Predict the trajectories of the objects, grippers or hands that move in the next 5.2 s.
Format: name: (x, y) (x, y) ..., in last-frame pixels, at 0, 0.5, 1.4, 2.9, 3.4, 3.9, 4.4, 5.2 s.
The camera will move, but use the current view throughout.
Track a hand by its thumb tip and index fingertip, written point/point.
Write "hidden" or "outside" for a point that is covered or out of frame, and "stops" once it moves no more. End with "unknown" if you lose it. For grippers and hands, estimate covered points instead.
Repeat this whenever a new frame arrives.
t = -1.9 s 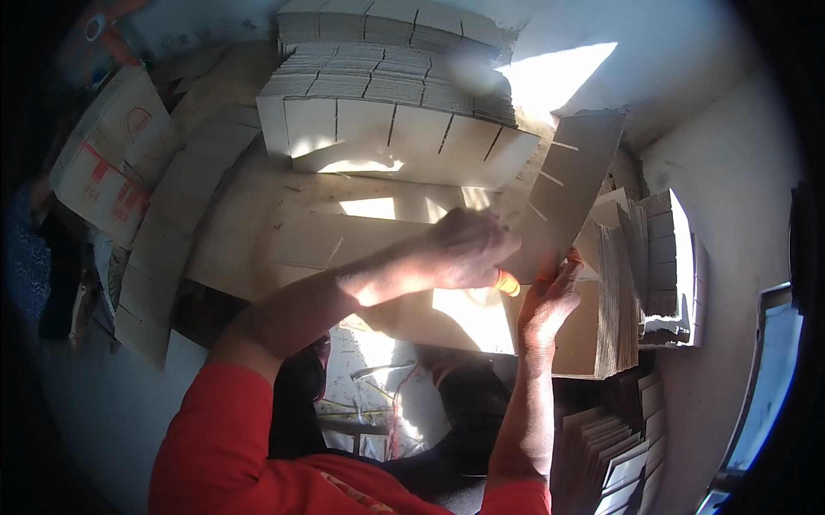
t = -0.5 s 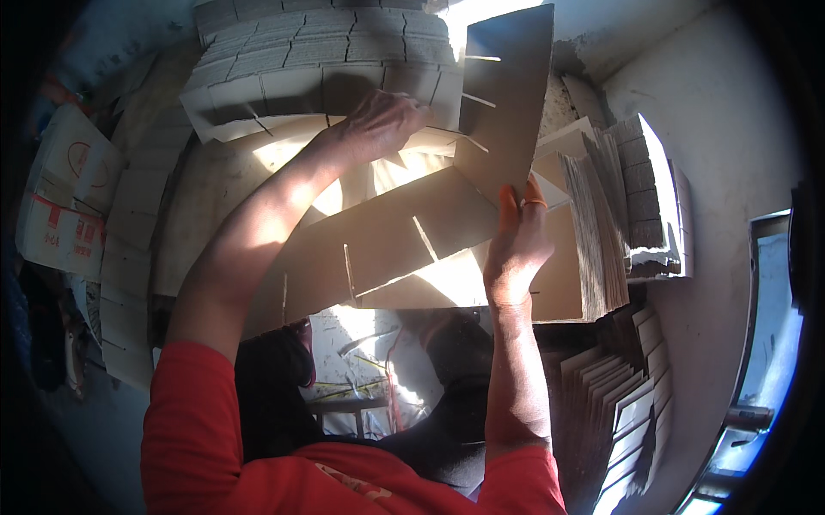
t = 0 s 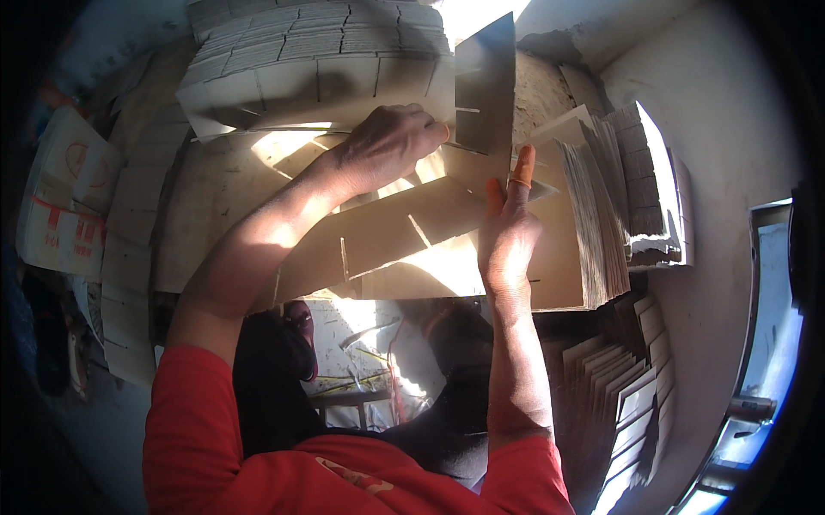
short slotted cardboard divider: (485, 106) (480, 113) (490, 102) (479, 122) (473, 117) (473, 111) (466, 116) (463, 147)
long slotted cardboard strip: (380, 232) (375, 231) (384, 250) (381, 246) (381, 251) (376, 257) (371, 260) (371, 265)
long slotted cardboard strip: (316, 148) (339, 153) (387, 191) (378, 200) (378, 205) (369, 211) (367, 210) (368, 237)
long slotted cardboard strip: (320, 85) (320, 85) (328, 94) (363, 153) (368, 165) (361, 167) (362, 169) (364, 196)
long slotted cardboard strip: hidden hidden hidden (317, 82) (318, 86) (315, 91) (318, 106) (325, 140)
left hand: (418, 150)/(427, 143) (426, 177)/(429, 164) (382, 68)/(391, 62) (431, 118)/(425, 97) (381, 59)/(391, 46) (383, 64)/(386, 58) (386, 79)/(389, 78) (407, 113)/(389, 117)
right hand: (493, 189)/(533, 150) (479, 188)/(495, 169) (491, 189)/(507, 162) (482, 191)/(494, 180) (481, 193)/(496, 166) (486, 196)/(500, 165) (480, 193)/(493, 172) (489, 215)/(503, 171)

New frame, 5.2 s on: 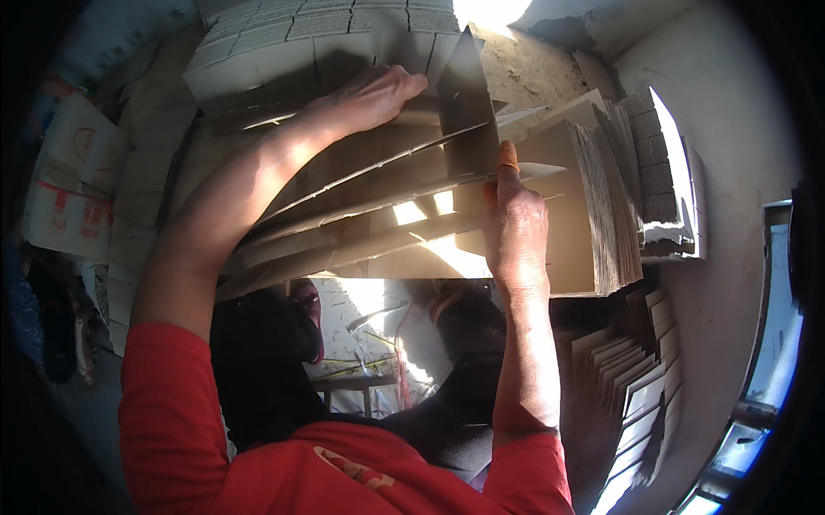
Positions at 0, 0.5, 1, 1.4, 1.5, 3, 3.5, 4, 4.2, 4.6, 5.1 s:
short slotted cardboard divider: (469, 122) (463, 125) (464, 133) (465, 146) (462, 139) (461, 180) (408, 195) hidden hidden hidden hidden
long slotted cardboard strip: (374, 242) (366, 248) (362, 259) (347, 250) (341, 248) (339, 263) (325, 252) (325, 228) (323, 230) (322, 251) (308, 253)
long slotted cardboard strip: (367, 209) (359, 213) (357, 227) (344, 208) (341, 205) (344, 213) (262, 214) (320, 182) (322, 183) (245, 201) (270, 196)
long slotted cardboard strip: (367, 171) (358, 176) (353, 195) (351, 176) (345, 176) (302, 172) (285, 178) (311, 148) (316, 150) (252, 170) (265, 170)
long slotted cardboard strip: (329, 116) (321, 115) (338, 138) (306, 157) (303, 152) (279, 145) (271, 151) (302, 107) (310, 121) (245, 162) (257, 154)
short slotted cardboard divider: (567, 219) (567, 219) (567, 219) (567, 219) (567, 219) (583, 170) (467, 203) (458, 187) (459, 192) (439, 185) (429, 188)
left hand: (412, 89)/(394, 93) (394, 96)/(396, 93) (399, 114)/(398, 103) (329, 172)/(316, 156) (314, 171)/(308, 157) (340, 240)/(336, 200) (337, 225)/(331, 225) (278, 90)/(282, 80) (268, 120)/(272, 113) (347, 201)/(343, 171) (359, 237)/(349, 234)
right hand: (496, 192)/(511, 147) (493, 203)/(512, 147) (491, 194)/(494, 167) (502, 178)/(500, 164) (502, 177)/(500, 158) (633, 239)/(675, 195) (548, 226)/(586, 153) (546, 216)/(580, 145) (548, 219)/(578, 144) (532, 206)/(552, 134) (523, 203)/(550, 124)

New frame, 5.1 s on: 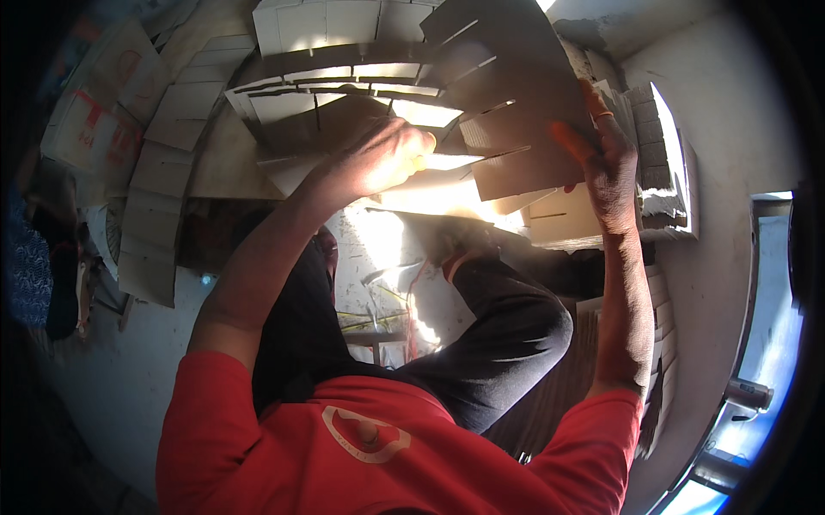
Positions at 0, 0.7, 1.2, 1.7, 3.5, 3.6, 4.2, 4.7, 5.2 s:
short slotted cardboard divider: hidden hidden hidden hidden (505, 195) (510, 121) (526, 147) (514, 136) (504, 208)
long slotted cardboard strip: (367, 170) (376, 176) (375, 174) (375, 172) (335, 180) (362, 184) (413, 177) (386, 178) (375, 187)
long slotted cardboard strip: (342, 116) (366, 138) (370, 133) (371, 133) (351, 131) (361, 139) (410, 141) (378, 140) (352, 143)
long slotted cardboard strip: (342, 93) (333, 93) (380, 96) (375, 101) (346, 97) (357, 104) (401, 106) (365, 105) (335, 105)
long slotted cardboard strip: (346, 73) (346, 74) (353, 70) (350, 74) (341, 68) (351, 72) (395, 74) (354, 72) (317, 74)
short slotted cardboard divider: (509, 97) (494, 101) (495, 94) (495, 94) (452, 102) (455, 113) (470, 139) (458, 137) (453, 215)
short slotted cardboard divider: (561, 216) (561, 216) (561, 216) (561, 216) (561, 216) (561, 216) (570, 174) (618, 100) (442, 89)
left hand: (417, 160)/(408, 156) (405, 122)/(388, 120) (370, 62)/(372, 55) (372, 73)/(371, 64) (423, 174)/(421, 166) (413, 168)/(415, 164) (373, 178)/(371, 142) (347, 179)/(349, 157) (350, 175)/(352, 166)
right hand: (560, 131)/(578, 82) (547, 151)/(570, 99) (546, 154)/(570, 99) (548, 148)/(569, 94) (506, 157)/(495, 85) (493, 182)/(480, 117) (589, 205)/(608, 195) (636, 168)/(657, 158) (507, 120)/(529, 64)

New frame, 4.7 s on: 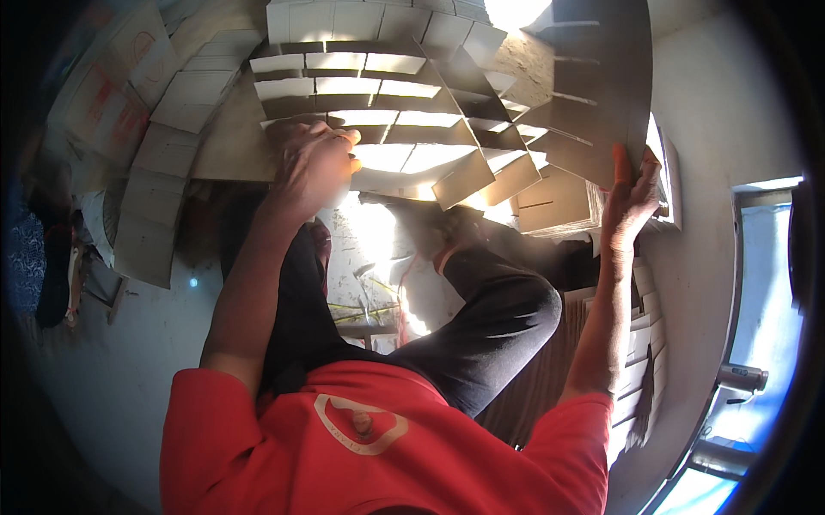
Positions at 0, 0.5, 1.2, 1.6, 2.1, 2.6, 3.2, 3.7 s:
short slotted cardboard divider: (503, 122) (494, 185) (476, 112) (463, 71) (482, 109) (508, 127) (496, 121) (458, 175)
long slotted cardboard strip: (387, 160) (376, 167) (374, 171) (370, 171) (368, 168) (390, 155) (378, 157) (338, 165)
long slotted cardboard strip: (380, 125) (356, 126) (353, 122) (354, 124) (361, 120) (388, 122) (370, 122) (315, 118)
long slotted cardboard strip: (370, 93) (342, 92) (332, 92) (333, 93) (352, 91) (383, 91) (362, 90) (293, 93)
long slotted cardboard strip: (361, 63) (328, 63) (320, 64) (320, 65) (343, 64) (378, 63) (352, 64) (280, 69)
short slotted cardboard divider: (454, 118) (455, 187) (456, 188) (451, 151) (443, 106) (454, 118) (451, 113) (406, 187)
short slotted cardboard divider: (596, 90) (435, 74) (409, 80) (395, 89) (383, 119) (399, 116) (394, 115) hidden
short slotted cardboard divider: (554, 200) (554, 200) (554, 200) (554, 200) (554, 200) (554, 162) (599, 87) (259, 77)
left hand: (350, 160)/(353, 139) (353, 156)/(356, 147) (356, 150)/(358, 143) (357, 147)/(358, 141) (357, 152)/(361, 133) (335, 153)/(332, 120) (320, 159)/(317, 131) (323, 157)/(324, 144)
right hand: (614, 149)/(633, 140) (496, 102)/(515, 57) (474, 107)/(487, 59) (444, 125)/(450, 77) (429, 161)/(430, 120) (573, 187)/(592, 182) (619, 143)/(624, 146) (427, 91)/(446, 32)

